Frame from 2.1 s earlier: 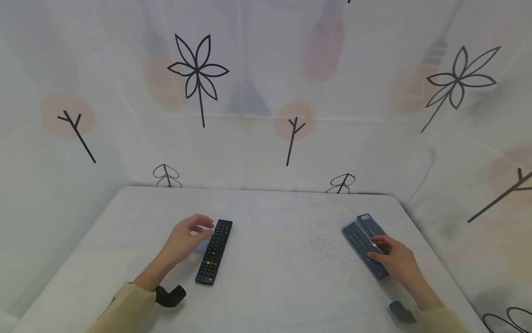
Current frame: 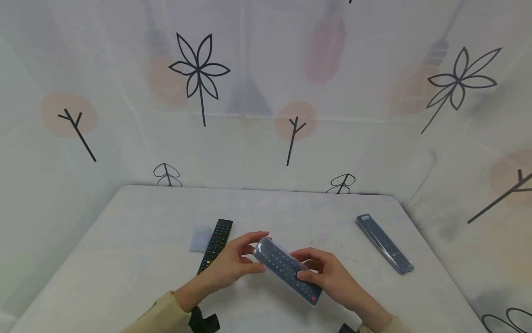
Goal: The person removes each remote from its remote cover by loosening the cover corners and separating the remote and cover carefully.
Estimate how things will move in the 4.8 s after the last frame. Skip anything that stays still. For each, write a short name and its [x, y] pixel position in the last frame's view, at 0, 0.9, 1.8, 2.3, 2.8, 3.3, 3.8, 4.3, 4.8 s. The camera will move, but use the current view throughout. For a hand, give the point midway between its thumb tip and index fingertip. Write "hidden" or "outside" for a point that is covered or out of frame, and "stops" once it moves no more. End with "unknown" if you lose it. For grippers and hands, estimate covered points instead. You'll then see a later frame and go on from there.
black remote control: [288, 271] [278, 265] [272, 261] [274, 258] [272, 258] [271, 257] [268, 257] [272, 260] [272, 258]
translucent silicone remote cover: [288, 271] [278, 265] [272, 261] [274, 258] [272, 259] [271, 258] [267, 260] [272, 261] [271, 261]
right hand: [301, 265] [291, 261] [275, 256] [280, 249] [284, 246] [281, 246] [280, 250] [284, 249] [285, 247]

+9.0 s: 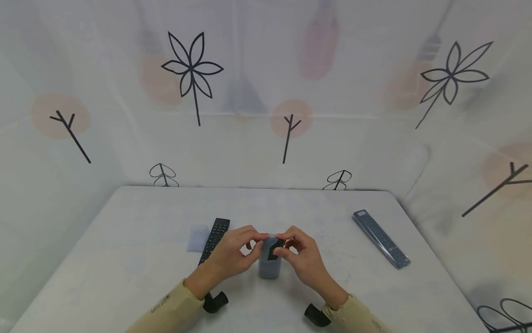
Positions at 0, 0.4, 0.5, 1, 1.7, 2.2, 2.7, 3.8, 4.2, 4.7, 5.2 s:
left hand: [274, 243] [276, 246] [276, 246] [271, 241] [272, 237] [271, 237] [271, 233] [267, 234] [268, 242] stops
right hand: [283, 247] [282, 246] [282, 246] [282, 243] [283, 241] [283, 242] [283, 242] [292, 238] [291, 242] stops

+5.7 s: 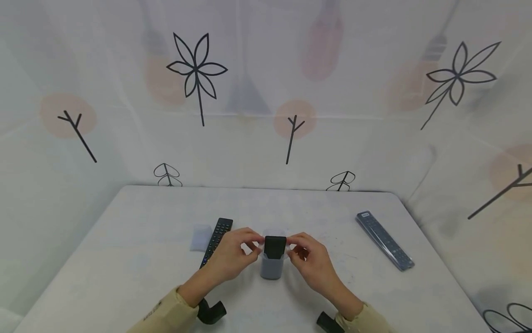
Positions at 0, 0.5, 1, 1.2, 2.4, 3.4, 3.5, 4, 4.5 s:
translucent silicone remote cover: [272, 262] [271, 263] [272, 266] [271, 266] [272, 272] stops
left hand: [270, 249] [269, 250] [270, 253] [270, 254] [270, 263] [269, 269] stops
right hand: [294, 249] [294, 252] [294, 254] [293, 256] [291, 267] [292, 271] [292, 270] [291, 268] [295, 257]

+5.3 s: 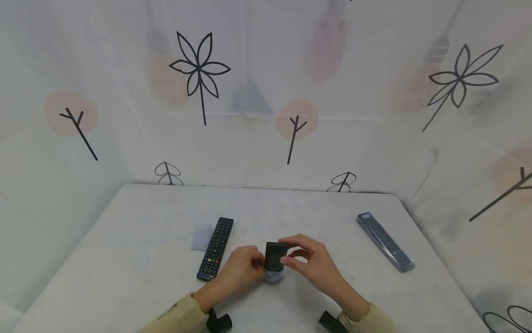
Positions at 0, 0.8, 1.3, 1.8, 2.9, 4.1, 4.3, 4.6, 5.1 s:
black remote control: [275, 260] [276, 260] [281, 253] [281, 251] [281, 240] [283, 244] stops
translucent silicone remote cover: [274, 276] [273, 274] [274, 268] [270, 259] [262, 239] [260, 237] stops
left hand: [271, 271] [271, 268] [272, 259] [270, 246] [262, 239] [265, 237] [264, 236] [262, 233] [256, 231]
right hand: [287, 251] [286, 250] [295, 242] [297, 243] [304, 237] [304, 244] [302, 245] [305, 242] [308, 242]

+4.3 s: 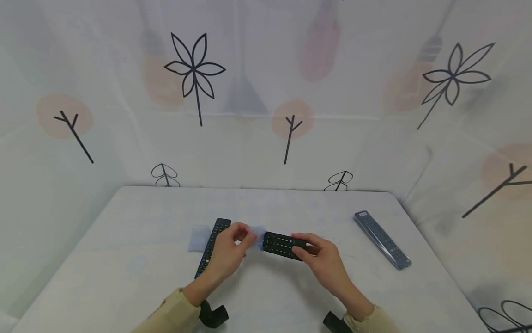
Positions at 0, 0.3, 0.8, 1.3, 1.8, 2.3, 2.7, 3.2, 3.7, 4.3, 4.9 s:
black remote control: [281, 245] [282, 243] [282, 243] [283, 242] [285, 243] [289, 243] [292, 243] [294, 247] [298, 248] [299, 251] [299, 253]
translucent silicone remote cover: [257, 238] [255, 237] [254, 237] [254, 237] [253, 237] [252, 236] [254, 235] [254, 238] [249, 238] [247, 240] [240, 241]
left hand: [261, 236] [260, 233] [254, 231] [250, 230] [249, 230] [246, 228] [245, 230] [244, 229] [241, 229] [240, 231] [238, 235]
right hand: [300, 244] [302, 242] [305, 241] [308, 241] [310, 243] [314, 243] [319, 243] [322, 245] [324, 246] stops

